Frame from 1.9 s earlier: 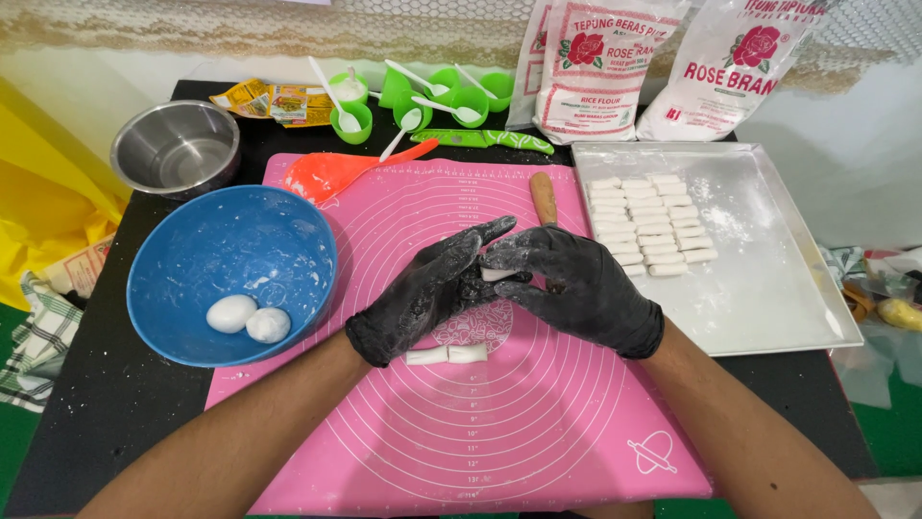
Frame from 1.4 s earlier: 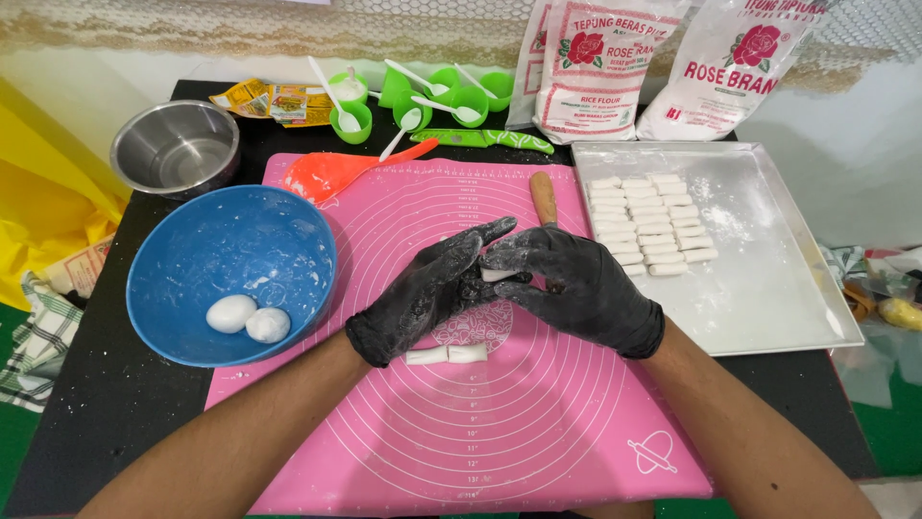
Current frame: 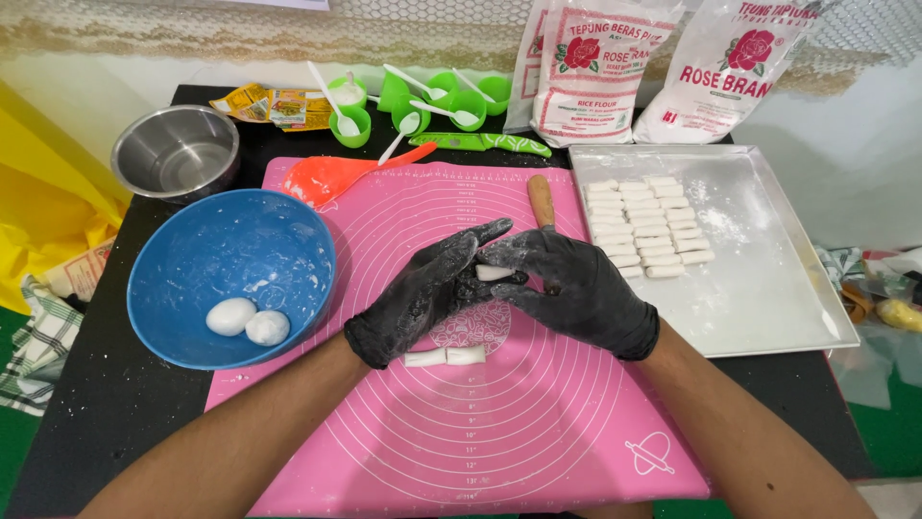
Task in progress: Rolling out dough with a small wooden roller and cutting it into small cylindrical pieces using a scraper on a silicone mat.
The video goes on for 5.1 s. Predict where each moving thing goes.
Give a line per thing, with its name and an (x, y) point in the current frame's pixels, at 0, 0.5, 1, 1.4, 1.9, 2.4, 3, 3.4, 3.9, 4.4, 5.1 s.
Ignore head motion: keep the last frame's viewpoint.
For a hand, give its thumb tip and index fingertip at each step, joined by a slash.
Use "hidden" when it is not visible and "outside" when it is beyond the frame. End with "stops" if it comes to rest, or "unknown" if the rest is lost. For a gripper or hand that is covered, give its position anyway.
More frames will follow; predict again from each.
left hand: (478, 244)/(515, 224) (476, 245)/(513, 224) (477, 243)/(513, 224) (475, 245)/(511, 227) (479, 247)/(513, 230) (480, 246)/(511, 228) (481, 247)/(513, 229) (480, 247)/(513, 230) (465, 235)/(503, 215) (468, 242)/(495, 218) (493, 259)/(491, 248)
right hand: (494, 291)/(490, 252) (493, 292)/(489, 253) (492, 294)/(486, 258) (488, 295)/(483, 259) (489, 297)/(485, 259) (490, 294)/(487, 254) (490, 291)/(487, 247) (491, 289)/(487, 250) (494, 282)/(487, 249) (499, 274)/(493, 250) (505, 274)/(511, 245)

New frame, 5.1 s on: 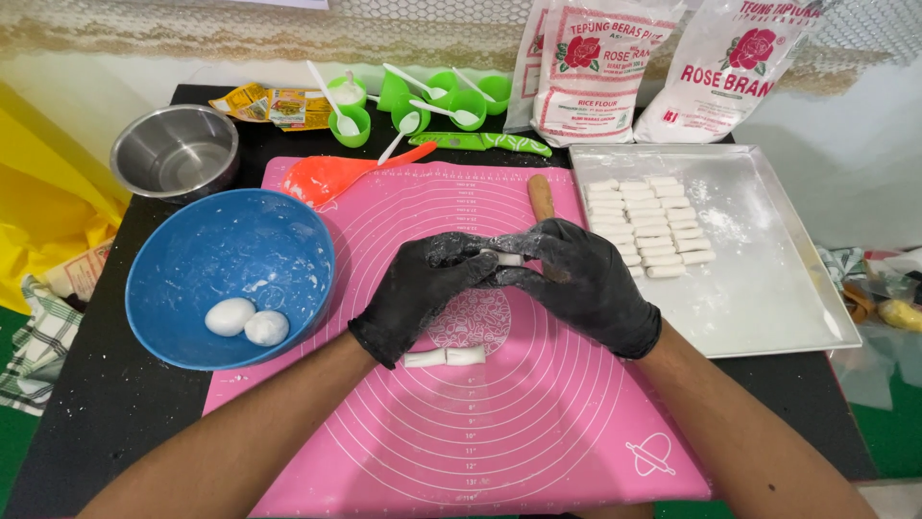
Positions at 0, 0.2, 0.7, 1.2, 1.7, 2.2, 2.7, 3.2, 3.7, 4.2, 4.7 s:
left hand: (495, 258)/(493, 247) (518, 260)/(512, 238) (510, 265)/(504, 249) (505, 257)/(504, 248) (499, 258)/(499, 231) (495, 257)/(495, 223) (510, 268)/(506, 235) (506, 266)/(502, 233) (508, 271)/(504, 234) stops
right hand: (507, 273)/(513, 245) (513, 271)/(513, 241) (504, 272)/(500, 240) (508, 270)/(509, 241) (507, 271)/(509, 243) (505, 274)/(508, 252) (511, 278)/(513, 255) (503, 288)/(507, 250) (505, 284)/(506, 258) stops

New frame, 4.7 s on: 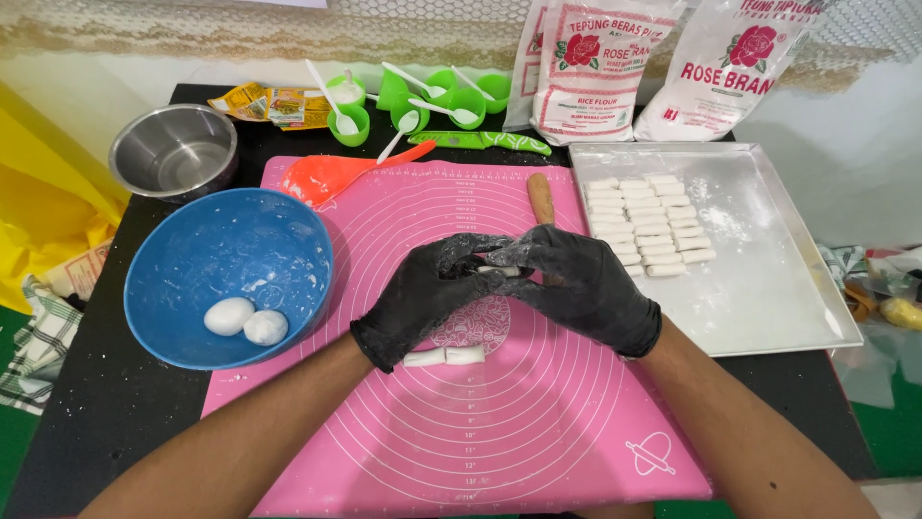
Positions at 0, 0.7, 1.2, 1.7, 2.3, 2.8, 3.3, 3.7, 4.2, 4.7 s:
small white dough cylinder: (500, 270) (500, 272) (504, 272) (505, 270) (505, 269) (502, 263) (497, 249) stops
left hand: (507, 273)/(504, 235) (510, 270)/(503, 234) (506, 270)/(504, 239) (502, 261)/(501, 237) (504, 260)/(498, 233) (488, 252)/(490, 234) (487, 249)/(490, 214) (491, 252)/(492, 222) stops
right hand: (505, 288)/(507, 263) (504, 288)/(508, 267) (506, 287)/(510, 266) (507, 286)/(512, 263) (504, 280)/(508, 256) (514, 278)/(516, 250) (507, 261)/(512, 235) (507, 260)/(514, 233) (508, 260)/(515, 234) (513, 251)/(515, 239)

